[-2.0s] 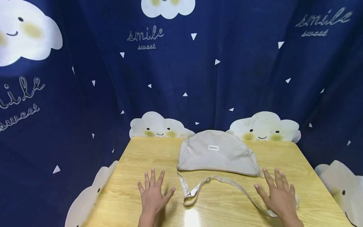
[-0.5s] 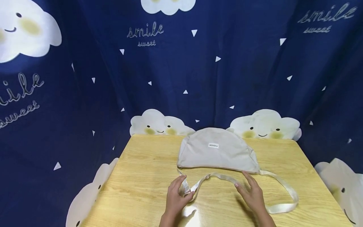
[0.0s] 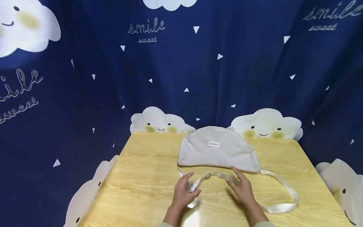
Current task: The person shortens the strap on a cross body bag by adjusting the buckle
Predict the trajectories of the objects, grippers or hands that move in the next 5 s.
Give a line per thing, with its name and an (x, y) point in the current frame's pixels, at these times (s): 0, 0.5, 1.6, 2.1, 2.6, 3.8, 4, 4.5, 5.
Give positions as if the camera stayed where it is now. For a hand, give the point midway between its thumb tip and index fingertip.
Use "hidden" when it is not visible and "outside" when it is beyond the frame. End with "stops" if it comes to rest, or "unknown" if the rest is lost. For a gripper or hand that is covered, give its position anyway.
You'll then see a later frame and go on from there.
cream crossbody bag strap with buckle: (208, 175) (208, 175) (208, 175) (208, 178) (207, 178) (204, 180) (205, 181) (205, 183) (205, 184)
left hand: (199, 181) (200, 180) (201, 179) (198, 179) (198, 179) (202, 182) (203, 181) (204, 181) (206, 184)
right hand: (230, 172) (220, 172) (221, 175) (221, 176) (220, 176) (217, 177) (217, 178) (216, 179) (213, 180)

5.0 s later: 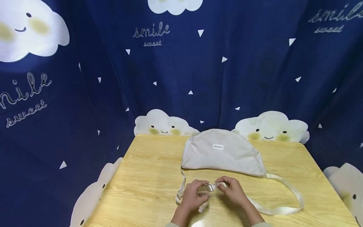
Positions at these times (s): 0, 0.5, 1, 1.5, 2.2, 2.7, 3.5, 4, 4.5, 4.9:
right hand: (218, 183) (218, 184) (222, 188) (222, 189) (217, 189) (221, 190) (223, 191) (218, 189) (221, 190) (222, 192)

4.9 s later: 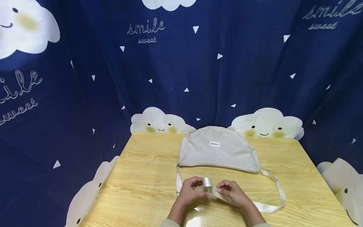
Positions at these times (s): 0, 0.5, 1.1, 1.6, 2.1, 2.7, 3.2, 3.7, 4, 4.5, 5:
right hand: (218, 189) (214, 186) (218, 189) (213, 186) (215, 186) (215, 186) (211, 186) (209, 187) (209, 188) (209, 188) (211, 185)

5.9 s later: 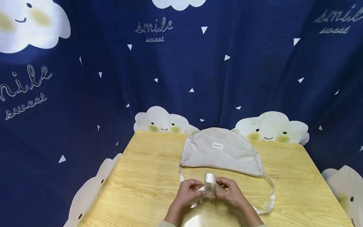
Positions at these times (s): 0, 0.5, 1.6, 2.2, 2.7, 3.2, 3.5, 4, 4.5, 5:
left hand: (206, 189) (202, 188) (191, 184) (191, 186) (202, 187) (203, 189) (198, 187) (194, 187) (207, 188) (210, 189)

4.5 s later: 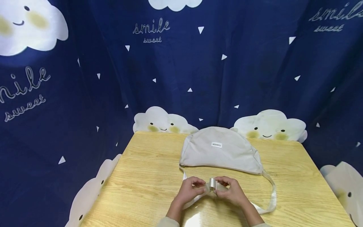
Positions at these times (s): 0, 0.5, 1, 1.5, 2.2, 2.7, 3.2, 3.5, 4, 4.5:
left hand: (207, 186) (209, 188) (206, 186) (207, 186) (200, 185) (197, 184) (203, 189) (209, 188) (213, 189) (212, 189)

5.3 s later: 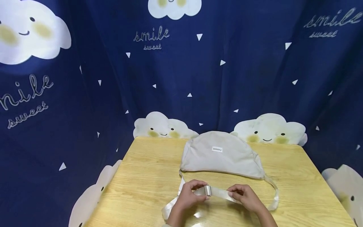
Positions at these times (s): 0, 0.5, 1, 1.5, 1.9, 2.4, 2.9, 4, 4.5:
right hand: (229, 192) (225, 190) (225, 189) (223, 190) (222, 192) (220, 192) (218, 192) (222, 192) (218, 191)

